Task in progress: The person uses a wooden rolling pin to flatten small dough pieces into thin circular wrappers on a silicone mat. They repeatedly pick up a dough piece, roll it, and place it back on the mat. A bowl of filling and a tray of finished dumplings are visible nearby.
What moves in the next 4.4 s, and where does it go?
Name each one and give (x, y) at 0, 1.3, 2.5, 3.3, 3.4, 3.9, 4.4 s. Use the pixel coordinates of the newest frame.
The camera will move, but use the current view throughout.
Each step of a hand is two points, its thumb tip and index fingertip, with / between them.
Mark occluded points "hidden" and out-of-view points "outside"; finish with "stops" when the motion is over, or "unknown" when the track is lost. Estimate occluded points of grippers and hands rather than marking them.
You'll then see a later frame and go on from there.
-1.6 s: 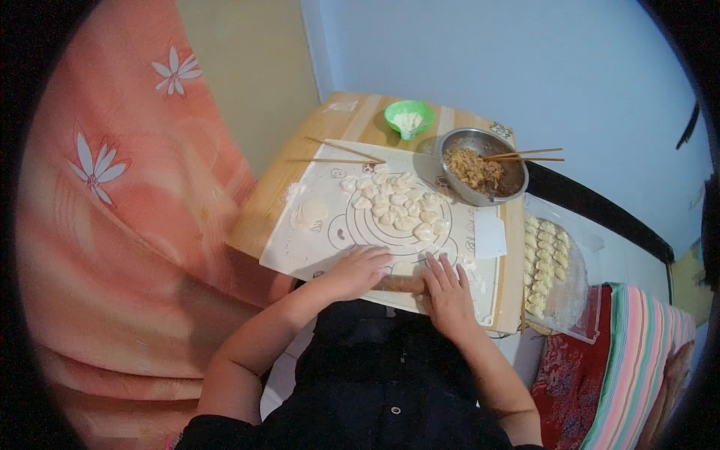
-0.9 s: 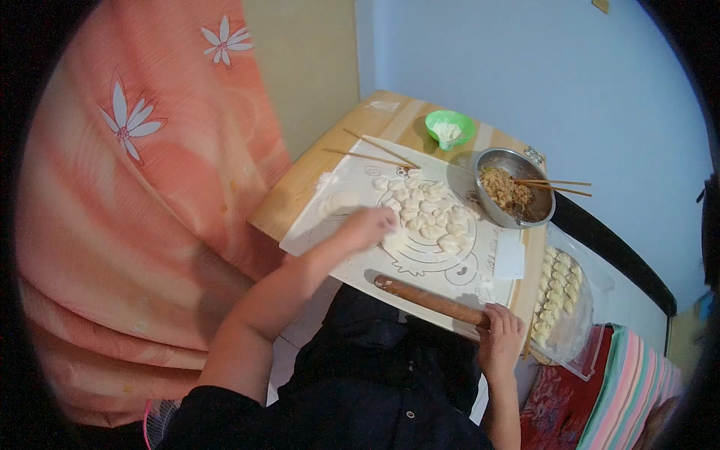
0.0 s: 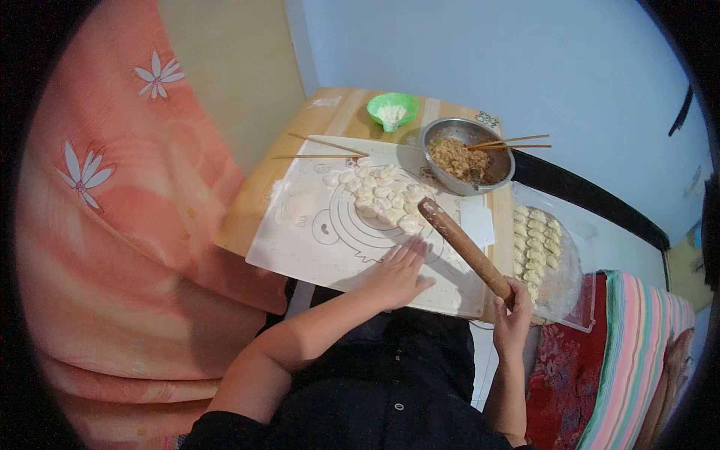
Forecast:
wooden rolling pin: (467, 252) (385, 269) (380, 258) (380, 281) (380, 285) (375, 279) (372, 283)
left hand: (429, 281)/(420, 242) (364, 283)/(354, 245) (362, 251)/(358, 223) (389, 274)/(395, 263) (379, 274)/(384, 262) (348, 271)/(344, 243) (362, 276)/(368, 252)
right hand: (500, 299)/(507, 282) (422, 288)/(436, 252) (414, 264)/(432, 233) (421, 294)/(420, 275) (422, 301)/(421, 281) (400, 303)/(416, 263) (415, 295)/(414, 271)

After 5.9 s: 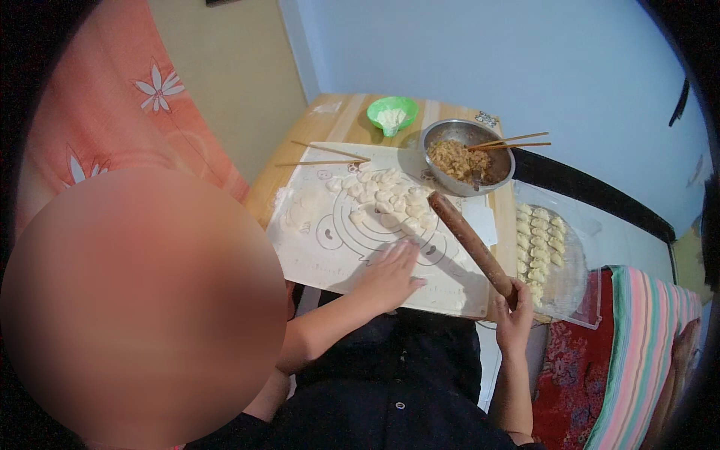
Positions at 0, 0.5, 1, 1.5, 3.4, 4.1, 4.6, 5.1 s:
wooden rolling pin: (474, 245) (469, 247) (477, 249) (445, 251) (399, 282) (416, 318) (380, 280) (384, 285)
small dough piece: hidden (424, 269) (441, 263) hidden (425, 276) (439, 275) (420, 273) (399, 270)
left hand: (423, 282)/(416, 247) (411, 275)/(415, 253) (424, 285)/(435, 263) (410, 313)/(422, 276) (420, 282)/(425, 270) (419, 279)/(429, 277) (351, 268)/(351, 244) (374, 310)/(366, 272)
right hand: (498, 299)/(508, 281) (497, 299)/(507, 281) (501, 303)/(511, 287) (478, 300)/(486, 281) (445, 300)/(447, 281) (465, 332)/(467, 311) (431, 287)/(427, 269) (433, 303)/(433, 263)

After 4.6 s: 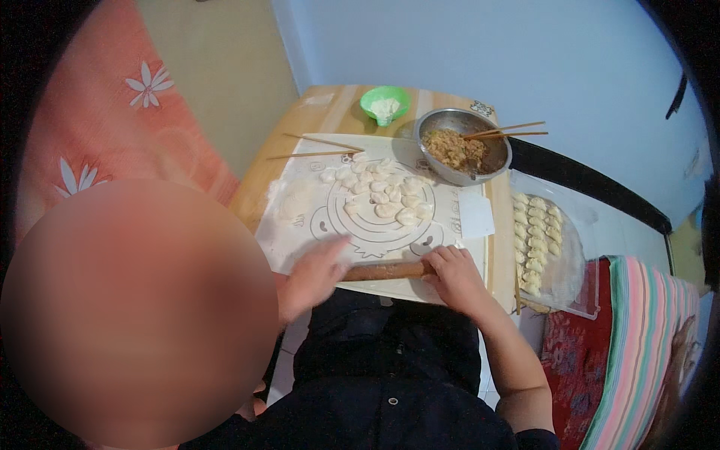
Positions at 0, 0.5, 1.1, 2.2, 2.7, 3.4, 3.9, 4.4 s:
wooden rolling pin: (377, 272) (381, 277) (381, 250) (376, 272) (406, 285) (475, 248) (415, 242) (386, 264)
small dough piece: (417, 265) (396, 262) (396, 262) (396, 262) (404, 262) (308, 197) stops
left hand: (347, 261)/(347, 237) (371, 304)/(362, 264) (363, 254)/(349, 226) (378, 263)/(380, 243) (396, 258)/(394, 247) (391, 267)/(387, 233) (375, 269)/(381, 242) (367, 260)/(357, 229)
right hand: (428, 279)/(425, 261) (431, 295)/(431, 254) (416, 260)/(419, 229) (423, 290)/(421, 267) (461, 302)/(458, 281) (506, 299)/(514, 276) (460, 276)/(461, 256) (421, 273)/(438, 236)

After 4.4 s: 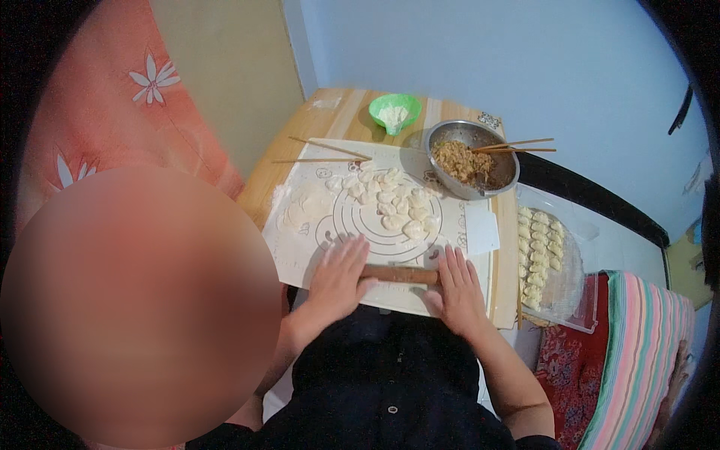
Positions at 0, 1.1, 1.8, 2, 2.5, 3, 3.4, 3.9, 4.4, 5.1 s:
wooden rolling pin: (391, 273) (415, 307) (388, 282) (395, 259) (392, 254) (390, 286) (387, 269) (391, 255) (384, 256) (395, 289)
small dough piece: hidden (459, 261) (407, 275) (407, 275) (411, 260) (407, 273) (407, 275) (407, 277) (407, 277) (415, 270)
left hand: (373, 269)/(364, 238) (443, 264)/(442, 255) (374, 270)/(383, 244) (389, 230)/(387, 202) (386, 230)/(380, 201) (399, 277)/(408, 269) (374, 252)/(378, 233) (376, 242)/(367, 211) (360, 242)/(349, 216) (406, 273)/(408, 265)
right hand: (426, 284)/(444, 247) (467, 324)/(465, 307) (435, 299)/(439, 275) (436, 259)/(456, 231) (437, 249)/(460, 226) (441, 304)/(439, 286) (433, 288)/(432, 265) (429, 254)/(445, 223) (422, 262)/(435, 233) (451, 301)/(450, 284)

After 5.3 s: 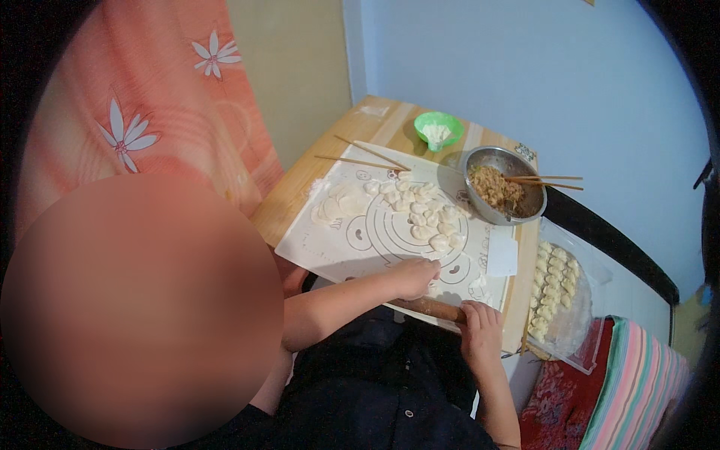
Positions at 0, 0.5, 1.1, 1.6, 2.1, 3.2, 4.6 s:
wooden rolling pin: (412, 303) (448, 303) (486, 281) (486, 274) (418, 282) (407, 295) (403, 291)
small dough piece: (434, 285) (394, 250) (372, 225) (355, 205) stops
small dough piece: (372, 187) (372, 187) (375, 189) hidden hidden (427, 281) (424, 283)
left hand: (424, 287)/(429, 281) (394, 243)/(399, 231) (370, 198)/(374, 188) (421, 306)/(435, 284) (400, 269)/(406, 239) (418, 284)/(421, 278) (406, 286)/(413, 271)
right hand: (465, 322)/(465, 305) (493, 338)/(499, 319) (505, 331)/(518, 316) (501, 332)/(513, 318) (459, 308)/(466, 287) (448, 318)/(452, 299) (442, 315)/(449, 295)

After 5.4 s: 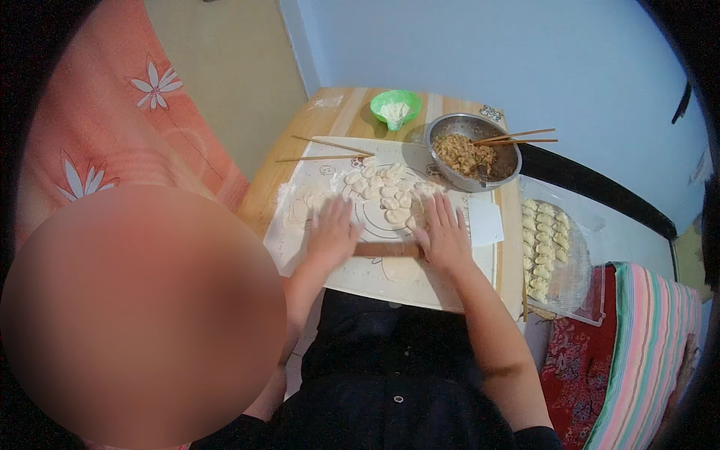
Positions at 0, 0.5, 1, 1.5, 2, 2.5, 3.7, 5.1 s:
wooden rolling pin: (385, 249) (389, 281) (391, 270) (397, 265) (402, 242) (487, 213) (492, 227) (398, 250)
small dough piece: (398, 268) (414, 283) (411, 269) (404, 261) (412, 266) (331, 202) (324, 203) (324, 203)
left hand: (360, 227)/(346, 202) (406, 297)/(425, 266) (412, 278)/(420, 258) (407, 252)/(404, 247) (406, 270)/(414, 248) (337, 183)/(337, 171) (431, 294)/(434, 255) (379, 246)/(363, 214)
right hand: (418, 234)/(433, 202) (435, 291)/(442, 267) (437, 280)/(445, 258) (437, 278)/(445, 252) (445, 272)/(456, 269) (462, 286)/(471, 278) (474, 301)/(481, 288) (442, 240)/(452, 211)

